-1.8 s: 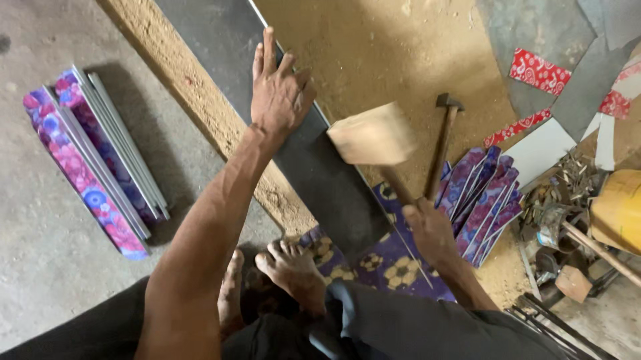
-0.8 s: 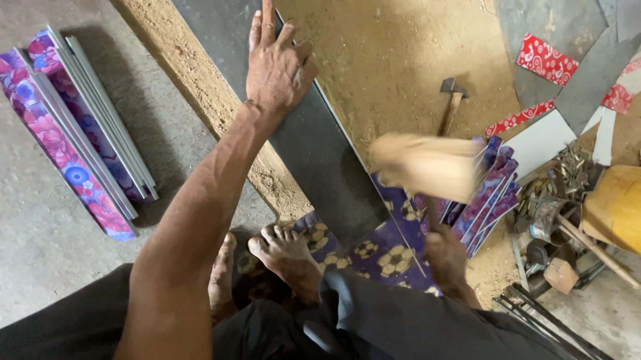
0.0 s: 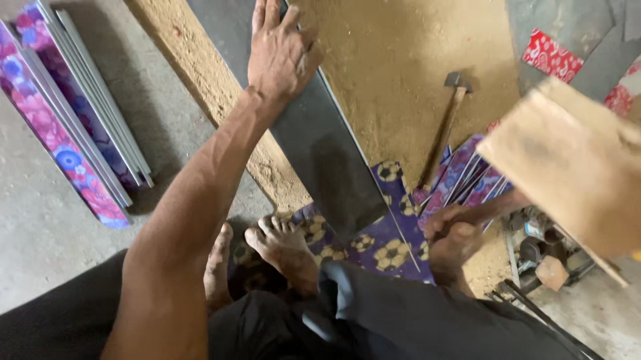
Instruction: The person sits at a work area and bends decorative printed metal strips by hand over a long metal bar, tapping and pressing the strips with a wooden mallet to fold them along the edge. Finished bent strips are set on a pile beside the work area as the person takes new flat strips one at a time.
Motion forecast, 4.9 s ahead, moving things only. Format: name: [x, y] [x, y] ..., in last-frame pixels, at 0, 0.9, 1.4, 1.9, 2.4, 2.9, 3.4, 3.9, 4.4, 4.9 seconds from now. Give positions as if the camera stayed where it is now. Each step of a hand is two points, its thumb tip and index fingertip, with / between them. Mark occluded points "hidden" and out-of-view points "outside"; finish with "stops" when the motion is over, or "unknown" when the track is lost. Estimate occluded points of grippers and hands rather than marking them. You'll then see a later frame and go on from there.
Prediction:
wooden mallet: [566, 168] [402, 82] [406, 83] [506, 91] [368, 13] [593, 25] [508, 17] [391, 69] outside [330, 17]
long thin metal rod: [325, 85] [321, 75] [319, 68] [324, 76] [321, 69] [321, 71] [288, 13] [279, 2] outside outside
purple floral metal strip: hidden hidden [323, 78] [333, 96] [333, 94] [333, 95] [334, 81] [298, 88] [305, 75] [308, 80]
left hand: [318, 47]/[307, 40] [321, 56]/[313, 38] [364, 131]/[360, 126] [365, 156]/[356, 157] [369, 156]/[359, 155] [369, 155]/[362, 155] [381, 155]/[373, 143] [329, 158]/[322, 112] [311, 100]/[273, 17] [309, 96]/[272, 12]
right hand: [461, 218]/[440, 215] [406, 173]/[401, 180] [386, 175]/[377, 178] [434, 165]/[421, 168] [402, 136]/[397, 143] [470, 148]/[446, 132] [437, 149]/[424, 154] [408, 160]/[401, 163] [402, 115]/[390, 121] [385, 121]/[382, 120]

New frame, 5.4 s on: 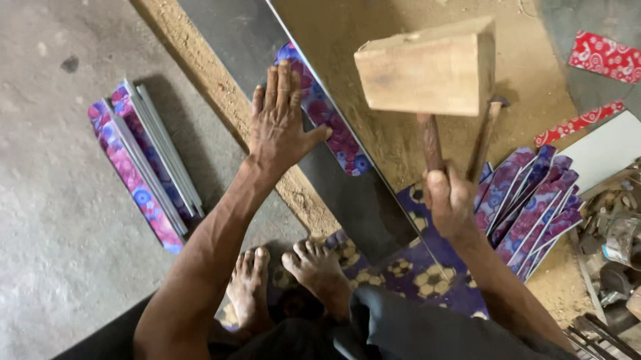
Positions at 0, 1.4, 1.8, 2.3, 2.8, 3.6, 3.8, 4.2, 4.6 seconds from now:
wooden mallet: [426, 75] [404, 127] stops
long thin metal rod: [309, 68] [285, 67] [271, 71] [268, 94] [255, 69] [275, 79] stops
purple floral metal strip: [324, 112] [343, 134] [349, 188] [454, 317] [516, 339] [475, 129] [329, 40] [341, 79] [336, 80]
left hand: [329, 132]/[292, 67] [271, 90]/[264, 82] [285, 79]/[296, 92] outside/[193, 6] outside [381, 154]/[378, 143] [351, 105]/[348, 101] [343, 102]/[331, 114] [342, 102]/[328, 121]
right hand: [438, 165]/[429, 171] [374, 145]/[376, 138] [384, 207]/[383, 203] [293, 268]/[293, 261] [446, 313]/[448, 306] [467, 218]/[469, 206] [491, 170]/[511, 150] [464, 175]/[483, 166] [470, 178]/[473, 174]

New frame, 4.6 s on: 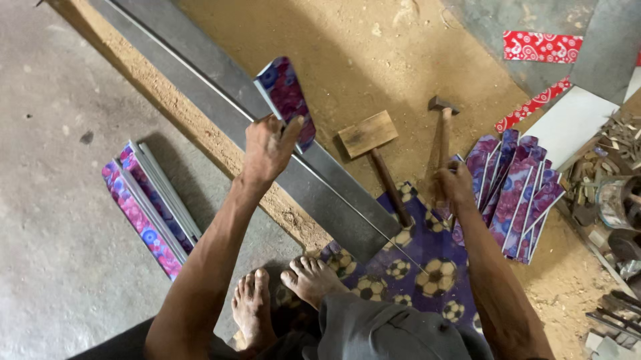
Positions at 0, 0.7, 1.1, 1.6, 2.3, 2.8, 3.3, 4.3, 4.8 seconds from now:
small metal hammer with wooden handle: [444, 140] [341, 181] [337, 180] [340, 176] [434, 154] [424, 167] stops
long thin metal rod: [240, 110] [240, 110] [240, 110] [240, 110] [240, 110] [240, 110] [245, 112] [296, 131] [264, 138]
purple floral metal strip: [287, 102] [297, 104] [304, 104] [302, 106] [353, 179] [479, 176] hidden hidden hidden
purple floral metal strip: [142, 222] [142, 222] [142, 222] [142, 222] hidden hidden [161, 228] [181, 180] [269, 150]
left hand: [296, 118]/[290, 137] [301, 122]/[292, 139] [302, 122]/[299, 135] [303, 122]/[297, 136] [335, 178]/[357, 169] [326, 143]/[334, 122] [140, 179]/[110, 174] [133, 163]/[133, 157] [232, 135]/[218, 118]
right hand: [436, 167]/[440, 164] [379, 230]/[377, 203] [372, 228]/[368, 202] [376, 226]/[373, 200] [428, 203]/[439, 186] [494, 214]/[491, 212] [375, 230]/[389, 202] [394, 237]/[390, 228] [373, 235]/[373, 226]

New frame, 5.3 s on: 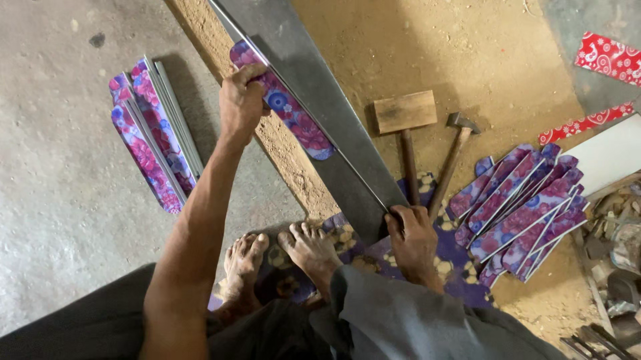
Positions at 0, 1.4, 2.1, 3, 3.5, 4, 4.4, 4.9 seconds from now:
wooden mallet: [405, 114] [370, 116] [361, 135] [358, 136] [375, 148] [353, 127] [385, 125] [349, 116]
long thin metal rod: [295, 100] [312, 108] [324, 115] [322, 114] [330, 118] [334, 118] [337, 117] [320, 97]
purple floral metal strip: [282, 102] [275, 100] [275, 107] [279, 109] [279, 112] [281, 117] [283, 120] [280, 129]
left hand: [257, 84]/[267, 68] [299, 128]/[293, 91] [297, 131]/[291, 93] [300, 131]/[292, 96] [276, 100]/[268, 78] unknown
right hand: [389, 215]/[394, 207] [403, 210]/[408, 215] [404, 218]/[399, 233] [396, 218]/[394, 230] [399, 217]/[397, 235] [388, 205]/[383, 218] [396, 205]/[389, 218] [387, 197]/[382, 211]

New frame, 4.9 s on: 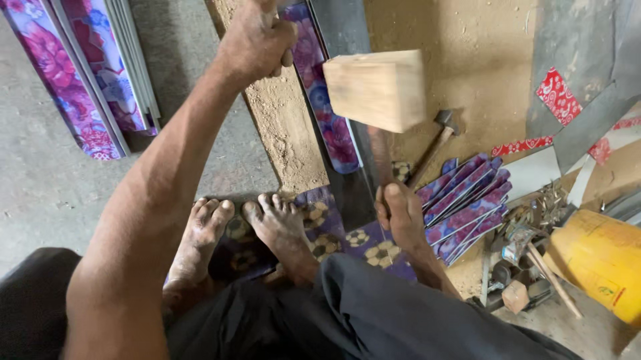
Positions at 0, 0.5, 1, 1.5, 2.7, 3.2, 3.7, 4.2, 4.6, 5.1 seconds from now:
wooden mallet: [376, 92] [452, 85] [418, 49] [362, 29] [384, 115] [451, 208] [487, 128] [362, 37] [400, 40] [421, 167]
long thin metal rod: [324, 50] [335, 85] [333, 79] [336, 87] [328, 74] [336, 91] [331, 83] [337, 92] [326, 69] [310, 23]
left hand: [286, 29]/[299, 2] [292, 40]/[300, 1] [287, 42]/outside [284, 45]/outside [289, 41]/outside [289, 42]/outside [287, 42]/outside [287, 42]/outside [286, 42]/outside [347, 132]/[355, 115]
right hand: [399, 194]/[382, 203] [407, 178]/[388, 185] [396, 157]/[380, 172] [389, 146]/[377, 165] [404, 212]/[387, 222] [407, 249]/[389, 243] [411, 206]/[394, 206] [392, 165]/[381, 178] [393, 167]/[387, 166] [375, 231]/[375, 238]

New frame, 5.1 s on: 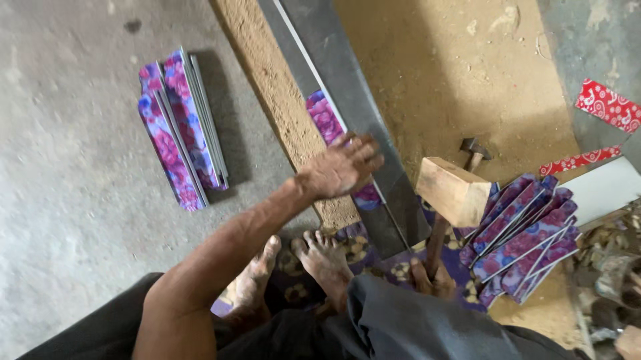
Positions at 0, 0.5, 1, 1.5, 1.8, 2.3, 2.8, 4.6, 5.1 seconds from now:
wooden mallet: [453, 193] [538, 198] [492, 177] [435, 91] [399, 54] [508, 81] [443, 94] [623, 221] [493, 176]
long thin metal rod: [325, 95] [384, 75] [372, 98] [374, 103] [376, 110] [375, 107] [370, 101] hidden [392, 133]
purple floral metal strip: [335, 138] [391, 102] [380, 117] [379, 116] [380, 119] [381, 120] [378, 115] hidden hidden
left hand: [367, 169]/[372, 155] [414, 162]/[405, 140] [406, 178]/[403, 152] [411, 180]/[396, 156] [410, 180]/[396, 156] [412, 181]/[402, 156] [391, 158]/[378, 153] unknown
right hand: [417, 260]/[419, 268] [456, 254]/[452, 263] [444, 245]/[442, 253] [459, 187]/[452, 201] [446, 138]/[438, 145] [471, 162]/[456, 167] [423, 182]/[422, 181] [490, 257]/[477, 257] [492, 245]/[479, 248]

